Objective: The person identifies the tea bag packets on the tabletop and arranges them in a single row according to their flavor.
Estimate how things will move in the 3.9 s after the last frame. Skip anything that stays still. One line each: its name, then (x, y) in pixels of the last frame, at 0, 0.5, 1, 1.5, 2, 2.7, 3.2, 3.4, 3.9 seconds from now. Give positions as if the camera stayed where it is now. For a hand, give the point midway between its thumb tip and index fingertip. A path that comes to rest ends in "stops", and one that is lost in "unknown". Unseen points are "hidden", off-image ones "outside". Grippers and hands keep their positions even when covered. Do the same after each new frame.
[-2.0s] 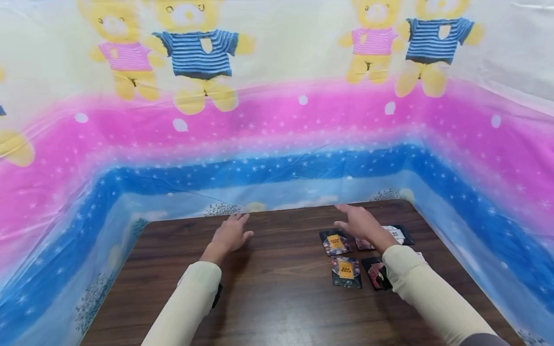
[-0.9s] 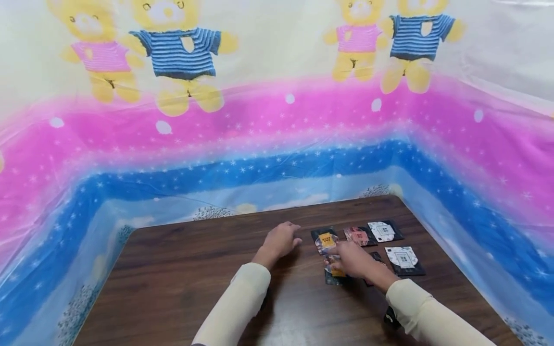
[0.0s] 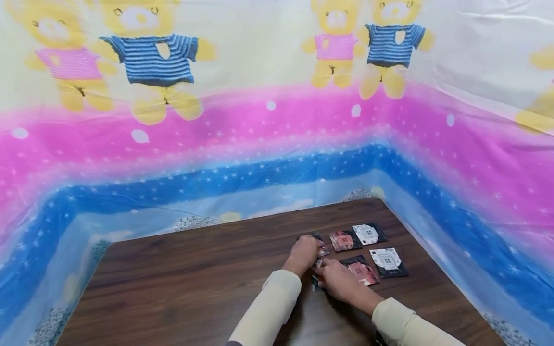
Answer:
dark floral tea packet with yellow label: (313, 245) (308, 246) (295, 247) (282, 249) (266, 251) (237, 253) (222, 257) (215, 259) (206, 262)
left hand: (314, 244) (310, 246) (297, 247) (284, 247) (270, 248) (243, 252) (226, 253) (220, 254) (209, 257)

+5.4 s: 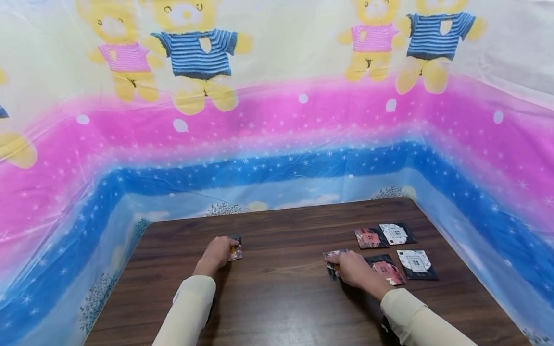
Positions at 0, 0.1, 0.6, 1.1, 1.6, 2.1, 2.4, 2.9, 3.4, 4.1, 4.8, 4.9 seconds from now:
dark floral tea packet with yellow label: (339, 264) (336, 262) (321, 257) (306, 253) (290, 251) (271, 248) (264, 246) stops
right hand: (322, 262) (319, 260) (305, 254) (290, 250) (276, 246) (257, 244) (252, 244) (268, 236) (297, 232) (339, 227) (354, 233) (354, 233)

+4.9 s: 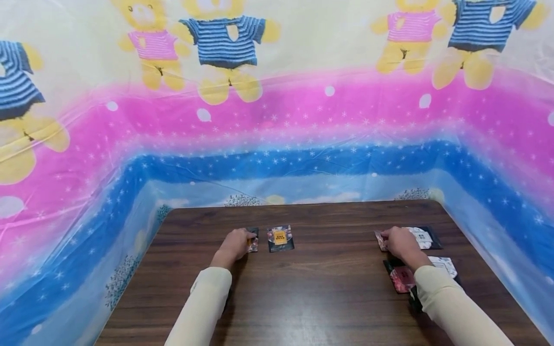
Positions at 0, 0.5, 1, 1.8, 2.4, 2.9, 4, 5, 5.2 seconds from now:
pink floral and black tea packet: (392, 239) (389, 239) (383, 238) (366, 238) (351, 238) (337, 238) (315, 236) stops
right hand: (374, 233) (368, 234) (361, 234) (345, 235) (331, 234) (317, 234) (299, 234) (333, 239) (345, 244)

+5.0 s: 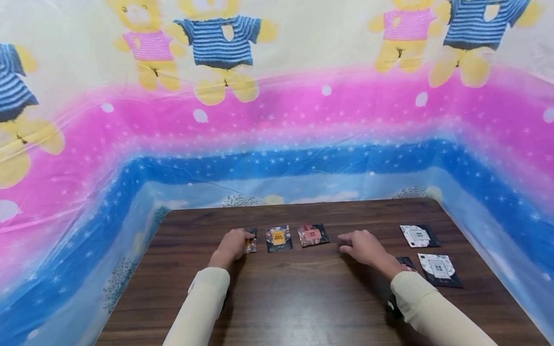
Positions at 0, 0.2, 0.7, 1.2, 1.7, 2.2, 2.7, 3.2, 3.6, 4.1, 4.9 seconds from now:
red and black tea packet: (403, 273) (403, 273) (403, 273) (403, 273) (396, 268) (387, 262) (378, 257) (369, 252) (361, 246) (351, 239) (344, 231)
right hand: (331, 238) (343, 243) (370, 258) (380, 268) (375, 262) (367, 256) (359, 251) (350, 246) (342, 241) (333, 234) (327, 226)

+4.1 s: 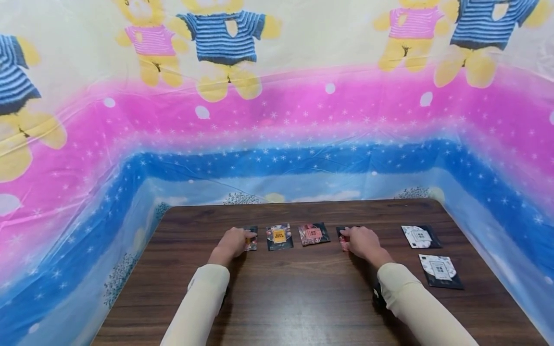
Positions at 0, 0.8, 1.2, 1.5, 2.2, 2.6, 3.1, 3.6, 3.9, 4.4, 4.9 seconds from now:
red and black tea packet: (351, 238) (345, 231) stops
white and black tea packet: (422, 236) (422, 236) (422, 236) (422, 236) (421, 238) (421, 238) (420, 237) (410, 234) (403, 233) (394, 232) (383, 230)
right hand: (334, 233) (328, 225) (328, 224) (341, 222) (386, 226) (400, 234) (397, 233) (387, 231) (381, 229) (373, 227) (364, 226)

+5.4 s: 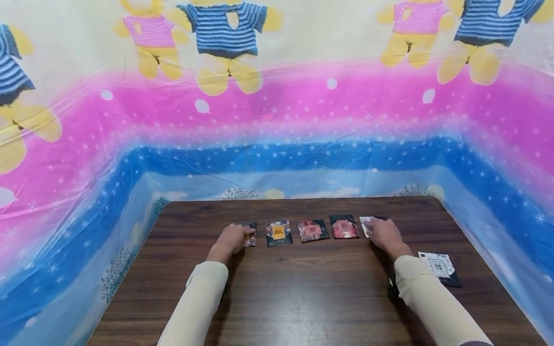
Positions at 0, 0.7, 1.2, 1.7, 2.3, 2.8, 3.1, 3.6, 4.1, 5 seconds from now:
white and black tea packet: (440, 268) (440, 268) (441, 269) (441, 270) (440, 270) (434, 263) (430, 258) (422, 249) (417, 239) (409, 228)
right hand: (356, 223) (363, 224) (389, 237) (411, 261) (410, 260) (406, 253) (403, 249) (397, 241) (392, 231) (386, 220)

